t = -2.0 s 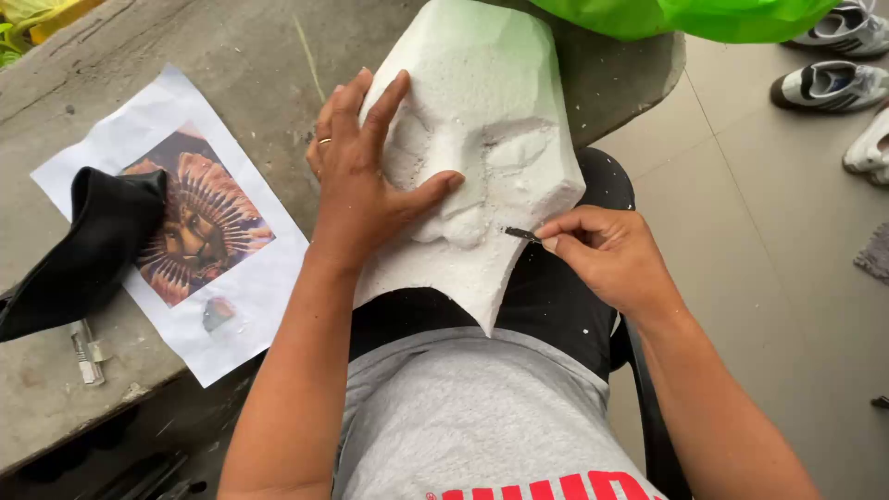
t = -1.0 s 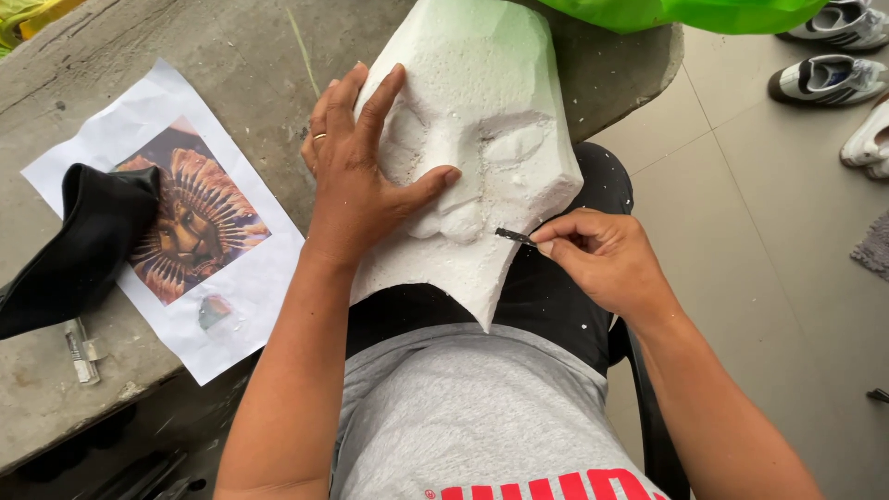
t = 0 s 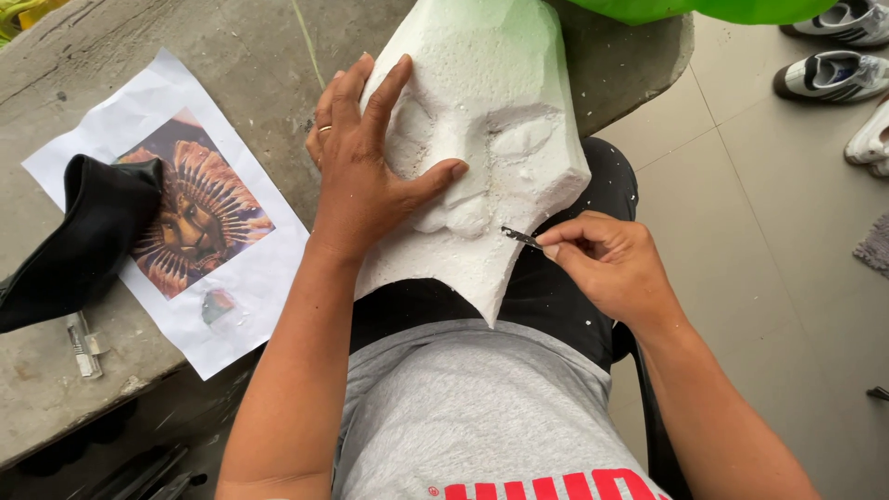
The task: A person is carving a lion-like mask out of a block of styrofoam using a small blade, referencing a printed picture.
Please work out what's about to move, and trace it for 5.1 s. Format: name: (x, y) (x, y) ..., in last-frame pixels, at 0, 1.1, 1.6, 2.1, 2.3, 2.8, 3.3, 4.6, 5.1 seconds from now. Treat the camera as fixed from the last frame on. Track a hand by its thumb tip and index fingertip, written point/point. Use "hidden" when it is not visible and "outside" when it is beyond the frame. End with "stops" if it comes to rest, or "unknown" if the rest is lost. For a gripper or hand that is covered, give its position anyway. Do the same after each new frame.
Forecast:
white styrofoam lion mask: (464, 137) (462, 140) (463, 145) (418, 134) (414, 136) (404, 133) (399, 139) (418, 136) (411, 132)
small metal blade: (521, 236) (523, 248) (531, 212) (504, 190) (497, 187) (468, 175) stops
left hand: (460, 169)/(407, 66) (459, 170)/(407, 65) (460, 257)/(452, 120) (467, 244)/(375, 119) (442, 256)/(369, 114) (433, 219)/(432, 145) (425, 237)/(430, 142) (442, 244)/(411, 113) (444, 240)/(401, 113)
right hand: (552, 246)/(541, 241) (554, 259)/(546, 255) (568, 231)/(554, 222) (547, 208)/(520, 193) (536, 192)/(528, 198) (510, 192)/(483, 181) (510, 206)/(476, 190) (524, 203)/(490, 184) (517, 200)/(489, 190)

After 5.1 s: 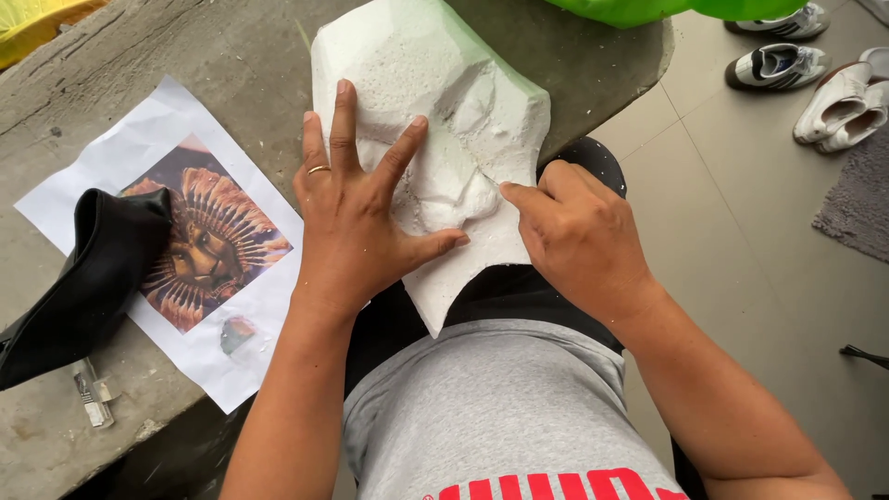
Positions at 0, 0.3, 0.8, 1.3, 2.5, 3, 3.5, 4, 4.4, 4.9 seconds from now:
white styrofoam lion mask: (431, 139) (428, 141) (420, 143) (417, 143) (407, 150) (408, 150) (412, 151) (413, 148) stops
small metal blade: (490, 179) (492, 180) (502, 189) (499, 171) (508, 195) (509, 193) (512, 193) (525, 189) (509, 203) (524, 194)
left hand: (468, 241)/(421, 120) (469, 239)/(420, 125) (470, 233)/(411, 126) (473, 233)/(410, 124) (490, 224)/(398, 131) (494, 216)/(396, 132) (482, 230)/(399, 136) stops
right hand: (536, 195)/(509, 188) (535, 206)/(509, 193) (535, 212)/(513, 197) (546, 191)/(514, 177) (531, 219)/(512, 202) (524, 220)/(510, 204) (532, 220)/(515, 204) (548, 218)/(529, 197) (528, 233)/(511, 213) (543, 220)/(528, 202)

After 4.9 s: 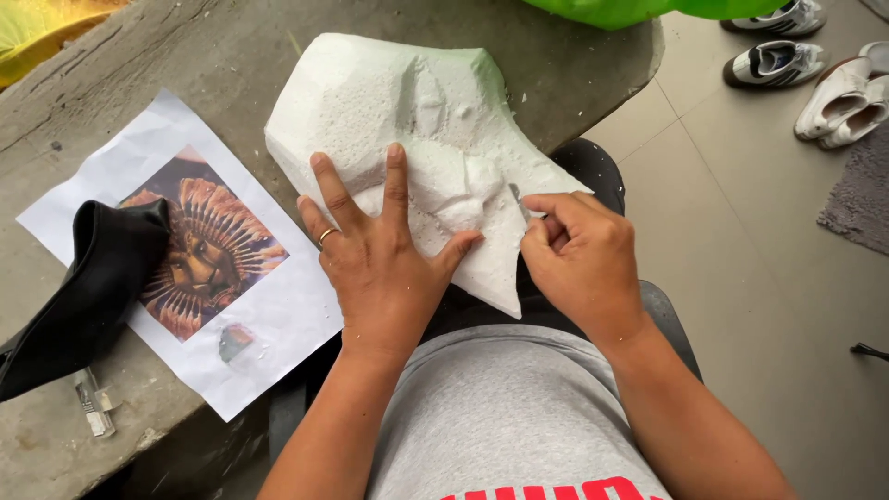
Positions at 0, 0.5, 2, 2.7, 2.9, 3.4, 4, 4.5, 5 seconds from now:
small metal blade: (520, 200) (544, 178) (526, 167) (530, 169) (526, 170) (523, 176) (523, 188) (522, 190) (516, 199)
right hand: (539, 225)/(523, 207) (574, 183)/(560, 180) (548, 155)/(534, 161) (560, 162)/(543, 161) (552, 163)/(536, 166) (542, 173)/(532, 174) (549, 188)/(537, 189) (548, 199)/(535, 194) (539, 207)/(527, 204)

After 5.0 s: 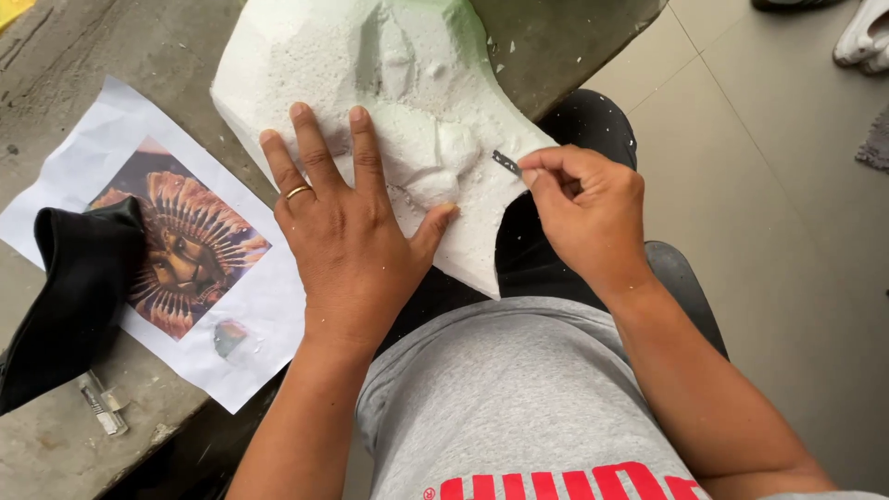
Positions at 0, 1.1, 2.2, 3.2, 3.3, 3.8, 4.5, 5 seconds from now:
white styrofoam lion mask: (381, 117) (407, 128) (423, 101) (346, 127) (344, 129) (288, 142) (332, 120) (411, 57)
small metal blade: (507, 164) (499, 173) (498, 160) (510, 154) (499, 147) (486, 133) (522, 119) (518, 104)
left hand: (455, 204)/(354, 109) (454, 204)/(357, 110) (470, 183)/(355, 103) (446, 186)/(352, 101) (449, 183)/(358, 106) (455, 182)/(363, 134) (451, 180)/(360, 127) (420, 186)/(359, 60)
right hand: (533, 171)/(519, 169) (519, 186)/(510, 182) (516, 176)/(507, 174) (525, 174)/(516, 146) (506, 162)/(501, 135) (499, 165)/(488, 137) (545, 144)/(539, 111) (555, 109)/(533, 106)

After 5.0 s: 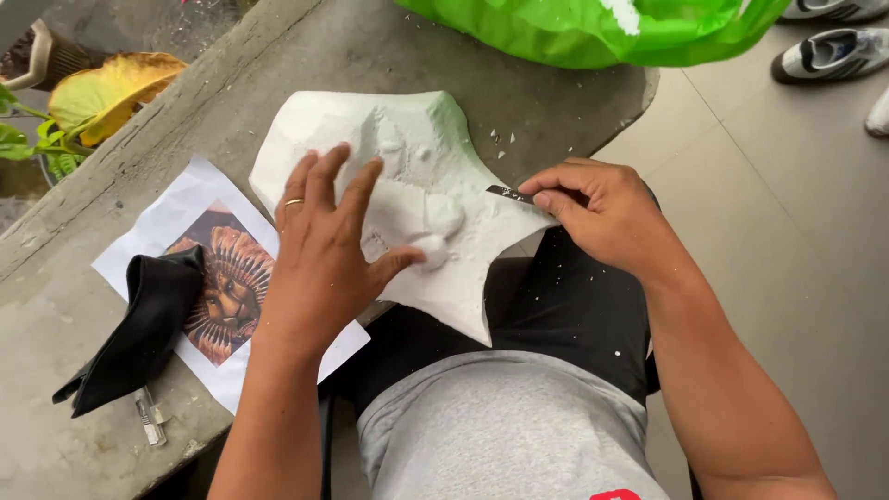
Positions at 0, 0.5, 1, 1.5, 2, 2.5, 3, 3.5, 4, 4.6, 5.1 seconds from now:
white styrofoam lion mask: (392, 197) (404, 165) (383, 174) (389, 189) (386, 198) (386, 207) (386, 207) (386, 207) (386, 207) (374, 207) (371, 206)
small metal blade: (510, 193) (495, 201) (490, 197) (491, 201) (498, 202) (497, 191) (509, 184) (523, 177) (500, 174) (440, 173) (433, 175)
small white styrofoam scrap: hidden hidden hidden hidden hidden (456, 178) (460, 123) hidden hidden hidden hidden
left hand: (422, 258)/(378, 162) (437, 203)/(467, 172) (440, 194)/(481, 190) (455, 195)/(460, 194) (457, 187)/(455, 187) (448, 164)/(441, 163) (439, 116)/(433, 115) outside (400, 90)/(410, 86) (383, 194)/(381, 179) (383, 194)/(381, 181)
right hand: (541, 198)/(522, 195) (518, 198)/(504, 201) (512, 190)/(498, 194) (515, 198)/(506, 196) (525, 207)/(519, 202) (525, 199)/(519, 194) (534, 190)/(530, 181) (555, 191)/(546, 181) (529, 184)/(517, 168) (463, 159)/(453, 160) (452, 162)/(446, 161)

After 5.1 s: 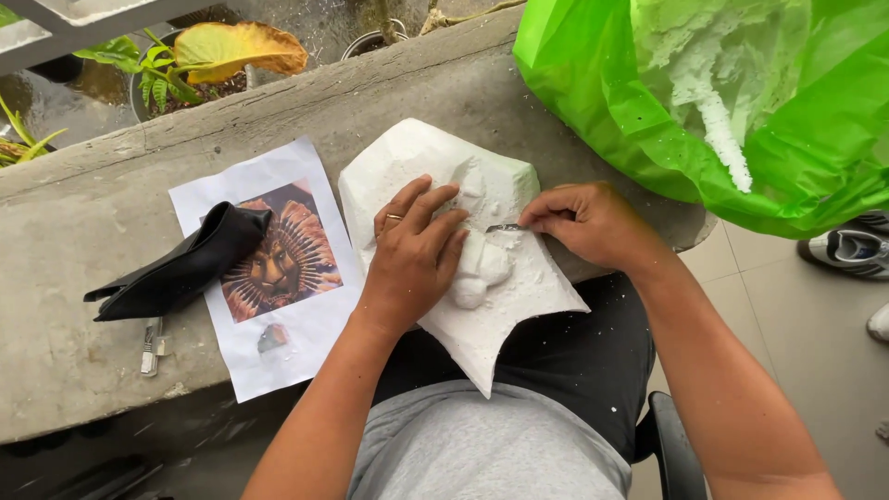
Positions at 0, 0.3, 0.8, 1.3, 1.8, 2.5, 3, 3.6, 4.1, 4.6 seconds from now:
white styrofoam lion mask: (454, 236) (453, 235) (453, 236) (454, 237) (455, 237) (468, 251) stops
small metal blade: (506, 228) (507, 226) (512, 228) (527, 241) (535, 248) (568, 246) (607, 252) (589, 246) (598, 243) hidden
small white styrofoam scrap: (506, 240) (506, 240) (506, 240) (506, 240) (506, 247) (545, 150) hidden hidden hidden hidden
left hand: (463, 229)/(464, 217) (463, 229)/(464, 217) (463, 229)/(464, 218) (475, 231)/(487, 220) (493, 234)/(496, 241) (526, 162)/(515, 165) (734, 6)/outside (518, 248)/(520, 227) (533, 272)/(533, 273) (700, 33)/(729, 53)
right hand: (527, 224)/(522, 221) (525, 221)/(520, 220) (524, 218)/(519, 219) (539, 239)/(534, 238) (563, 256)/(556, 255) (586, 257)/(582, 250) (626, 264)/(621, 255) (609, 260)/(609, 252) (618, 256)/(616, 248) (607, 255)/(601, 247)

